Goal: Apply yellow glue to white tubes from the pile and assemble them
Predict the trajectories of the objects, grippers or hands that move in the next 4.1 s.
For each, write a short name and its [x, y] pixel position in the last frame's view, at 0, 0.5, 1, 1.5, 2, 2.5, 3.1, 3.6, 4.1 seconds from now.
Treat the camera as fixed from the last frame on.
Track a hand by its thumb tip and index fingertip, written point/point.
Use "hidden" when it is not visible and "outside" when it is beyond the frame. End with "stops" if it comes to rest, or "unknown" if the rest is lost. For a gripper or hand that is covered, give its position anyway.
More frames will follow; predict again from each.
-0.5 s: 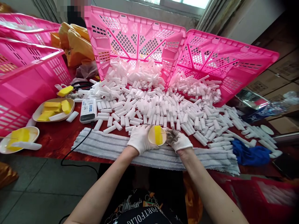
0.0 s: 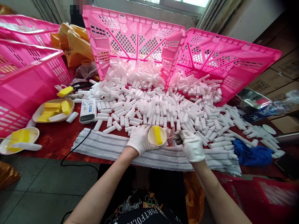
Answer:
white plastic tube: hidden hidden hidden hidden [178, 133] [163, 134] [162, 137] [161, 138] [168, 138]
white tube cap: hidden hidden hidden hidden [134, 130] [131, 128] [132, 129] [138, 130] [139, 134]
left hand: [161, 147]/[154, 127] [159, 148]/[153, 126] [158, 148]/[153, 126] [158, 148]/[153, 124] [139, 136]/[140, 130] [136, 135]/[135, 128] [137, 134]/[134, 130] [142, 133]/[139, 127] [143, 137]/[139, 131]
right hand: [177, 131]/[174, 136] [175, 132]/[171, 135] [167, 118]/[167, 121] unknown

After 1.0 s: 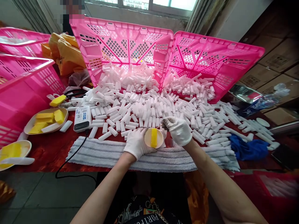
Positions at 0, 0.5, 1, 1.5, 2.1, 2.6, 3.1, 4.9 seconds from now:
white plastic tube: hidden hidden [174, 134] [159, 136] [159, 140] [158, 141] [164, 140] hidden
white tube cap: hidden hidden [129, 134] [127, 133] [128, 134] [134, 135] [135, 138] hidden
left hand: [156, 151]/[149, 129] [155, 151]/[148, 127] [135, 140]/[136, 134] [133, 140]/[131, 133] [133, 139]/[130, 134] [138, 138]/[135, 132] [139, 141]/[136, 135] [135, 132]/[133, 126]

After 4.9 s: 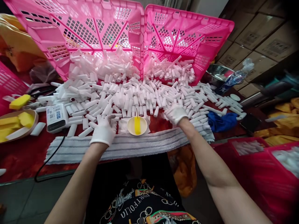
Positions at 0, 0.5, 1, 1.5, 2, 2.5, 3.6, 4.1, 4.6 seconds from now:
white plastic tube: hidden [141, 121] [142, 124] [140, 126] [141, 130] [148, 130] hidden hidden hidden
white tube cap: hidden [117, 126] [117, 125] [122, 122] [122, 124] [126, 131] hidden hidden hidden
left hand: [117, 122]/[115, 117] [124, 128]/[120, 122] [120, 125]/[118, 120] [125, 123]/[123, 120] [126, 124]/[123, 121] [131, 132]/[129, 126] [125, 123]/[125, 119] [117, 120]/[116, 117] [124, 125]/[123, 120]

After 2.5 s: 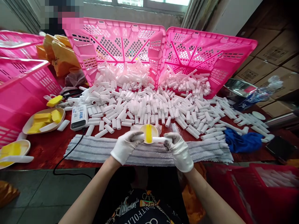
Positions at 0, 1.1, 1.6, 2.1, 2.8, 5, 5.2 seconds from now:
white plastic tube: hidden hidden hidden [153, 129] [152, 136] hidden hidden
white plastic tube: hidden hidden hidden hidden hidden [191, 127] [162, 134]
left hand: [143, 140]/[142, 133] [138, 130]/[138, 126] [130, 126]/[129, 123] [136, 131]/[135, 126] [136, 131]/[135, 127] [130, 122]/[131, 115] [133, 127]/[131, 124]

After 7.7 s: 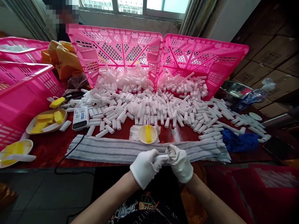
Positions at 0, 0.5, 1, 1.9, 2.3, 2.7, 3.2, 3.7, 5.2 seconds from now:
white plastic tube: hidden hidden [161, 127] [152, 135] [152, 136] [151, 138] [157, 143] [155, 157] hidden
white tube cap: hidden hidden hidden [133, 133] [132, 132] [131, 133] [139, 138] hidden hidden
left hand: [168, 159]/[162, 161] [116, 125]/[121, 122] [130, 128]/[131, 122] [134, 134]/[133, 129] [135, 133]/[133, 128] [135, 133]/[132, 128] [140, 138]/[138, 134] [152, 145]/[151, 155] [128, 122]/[125, 119]
right hand: [170, 146]/[167, 154] [180, 125]/[175, 126] [166, 125]/[162, 125] [153, 135]/[153, 133] [153, 137]/[153, 133] [153, 140]/[154, 135] [159, 141]/[161, 140] [160, 152]/[162, 158] [174, 117]/[174, 118]

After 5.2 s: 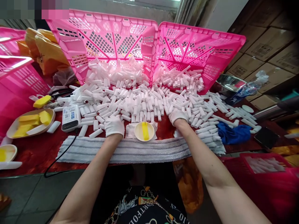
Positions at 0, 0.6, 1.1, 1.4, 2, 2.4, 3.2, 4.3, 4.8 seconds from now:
white plastic tube: hidden [162, 135] [148, 127] [147, 131] [148, 134] [149, 141] [148, 151] [171, 156] hidden
left hand: [123, 119]/[119, 117] [133, 126]/[131, 123] [133, 128]/[131, 125] [134, 128]/[131, 125] [133, 128]/[131, 125] [134, 132]/[131, 127] [143, 138]/[143, 151] [165, 143]/[168, 157] [126, 120]/[128, 114]
right hand: [170, 112]/[170, 113] [165, 126]/[163, 130] [151, 129]/[149, 125] [150, 131]/[149, 129] [151, 136]/[150, 131] [153, 141]/[155, 137] [152, 151]/[155, 152] [179, 148]/[175, 154] unknown

